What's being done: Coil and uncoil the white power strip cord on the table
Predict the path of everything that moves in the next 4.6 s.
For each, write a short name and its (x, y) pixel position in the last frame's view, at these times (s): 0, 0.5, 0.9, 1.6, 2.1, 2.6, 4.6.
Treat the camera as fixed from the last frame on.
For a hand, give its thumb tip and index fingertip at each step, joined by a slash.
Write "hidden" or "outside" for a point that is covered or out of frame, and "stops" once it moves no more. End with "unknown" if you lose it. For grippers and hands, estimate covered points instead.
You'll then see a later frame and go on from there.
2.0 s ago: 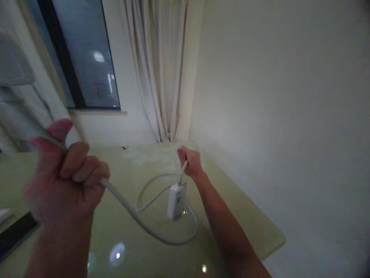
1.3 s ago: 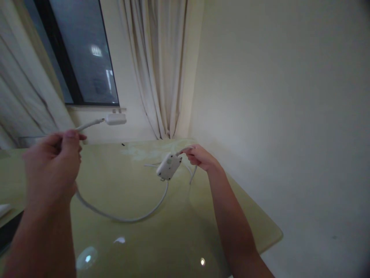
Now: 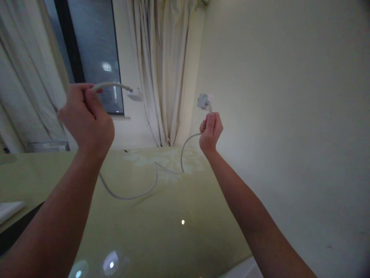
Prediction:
white power strip with cord and plug: (204, 102) (186, 148) (155, 160) (133, 179) (121, 175) (114, 176) (154, 171)
left hand: (93, 96)/(96, 92) (127, 169)/(130, 169) (165, 175)/(165, 172) (160, 158)/(161, 164) (162, 165)/(161, 158) (160, 155)/(156, 151) (153, 158)/(151, 162)
right hand: (210, 114)/(204, 123) (198, 161)/(195, 171) (167, 164)/(162, 171) (160, 159)/(158, 165) (158, 153)/(157, 161) (154, 158)/(156, 147) (176, 149)/(174, 154)

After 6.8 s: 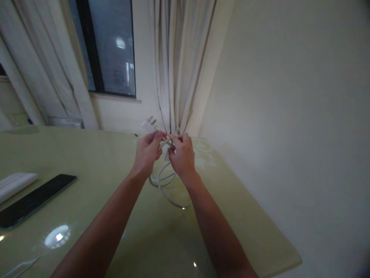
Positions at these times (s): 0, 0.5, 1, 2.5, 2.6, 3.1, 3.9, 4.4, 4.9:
white power strip with cord and plug: (168, 155) (165, 166) (167, 182) (225, 145) (223, 144) (225, 142) (213, 138) (183, 136) (179, 138)
left hand: (166, 130)/(166, 138) (160, 128)/(160, 135) (160, 128)/(162, 136) (125, 132)/(130, 133) (132, 130)/(136, 135) (136, 132)/(137, 141) (157, 153)/(155, 167) (144, 150)/(144, 155) (157, 159)/(160, 164)
right hand: (174, 148)/(167, 134) (170, 150)/(160, 135) (170, 151)/(164, 145) (210, 138)/(204, 139) (208, 139)/(203, 142) (212, 139)/(208, 144) (200, 140)/(198, 145) (186, 150)/(185, 151) (181, 150)/(179, 150)

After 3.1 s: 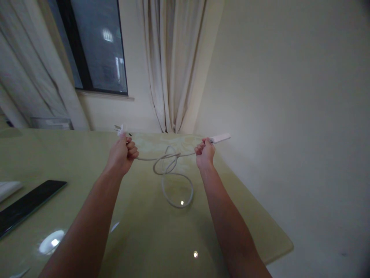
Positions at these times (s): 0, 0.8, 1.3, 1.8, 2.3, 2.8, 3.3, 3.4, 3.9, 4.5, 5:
white power strip with cord and plug: (220, 138) (208, 135) (179, 134) (174, 136) (175, 136) (199, 144) (219, 149) (218, 149) (228, 144) (177, 152) (168, 163)
left hand: (128, 132)/(130, 141) (152, 153)/(150, 167) (138, 150)/(139, 155) (152, 158)/(155, 163) (163, 157)/(164, 149) (166, 158)/(169, 146) (171, 160)/(171, 155) (169, 152)/(167, 156) (117, 140)/(116, 142) (133, 156)/(136, 156) (155, 158)/(158, 153)
right hand: (207, 136)/(204, 141) (196, 138)/(194, 143) (182, 147)/(180, 149) (177, 148)/(174, 148) (177, 149)/(178, 146) (174, 144)/(183, 139) (188, 137)/(199, 133) (184, 136)/(192, 133) (205, 138)/(206, 136) (179, 159)/(177, 152) (173, 169)/(170, 156)

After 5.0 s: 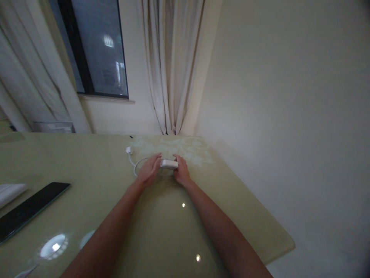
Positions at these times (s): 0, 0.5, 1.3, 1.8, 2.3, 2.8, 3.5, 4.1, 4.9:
white power strip with cord and plug: (169, 164) (164, 179) (107, 194) (94, 197) (114, 193) (146, 185) (141, 169) (161, 153) (172, 153)
left hand: (157, 159)/(160, 154) (165, 183)/(168, 174) (144, 177)/(146, 172) (135, 176)/(132, 169) (144, 187)/(152, 185) (160, 193)/(161, 175) (150, 170)/(143, 158) (173, 159)/(167, 141) (163, 155)/(178, 139)
right hand: (174, 170)/(171, 157) (176, 176)/(172, 169) (173, 181)/(170, 179) (172, 183)/(169, 182) (172, 176)/(170, 173) (173, 167)/(180, 165) (171, 151)/(175, 147) (197, 136)/(197, 134) (194, 134)/(188, 131)

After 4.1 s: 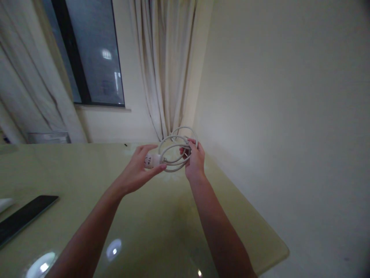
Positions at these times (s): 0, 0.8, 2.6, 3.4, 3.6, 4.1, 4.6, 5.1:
white power strip with cord and plug: (152, 161) (163, 160) (146, 174) (158, 168) (149, 171) (139, 172) (139, 171) (140, 169)
left hand: (164, 166)/(159, 148) (154, 162)/(168, 146) (142, 148)/(145, 145) (168, 153)/(166, 149) (154, 147)/(153, 146) (131, 138)/(129, 138) (117, 144)/(114, 144) (142, 143)/(144, 138)
right hand: (188, 142)/(189, 140) (184, 140)/(179, 137) (189, 149)/(185, 136) (174, 158)/(171, 134) (183, 149)/(178, 136) (209, 147)/(213, 130) (221, 143)/(223, 137) (186, 138)/(180, 140)

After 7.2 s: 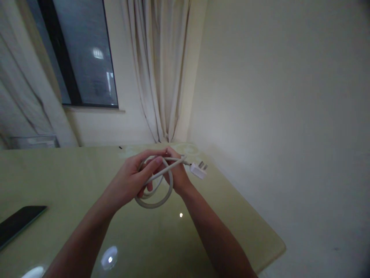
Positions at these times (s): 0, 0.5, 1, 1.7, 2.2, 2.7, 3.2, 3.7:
white power strip with cord and plug: (147, 176) (149, 177) (150, 179) (136, 171) (140, 171) (145, 174) (140, 169) (139, 166)
left hand: (165, 160)/(165, 153) (166, 165)/(169, 167) (164, 166)/(165, 174) (138, 149)/(139, 151) (152, 156)/(150, 156) (164, 161)/(162, 165) (146, 149)/(141, 157) (167, 170)/(160, 160)

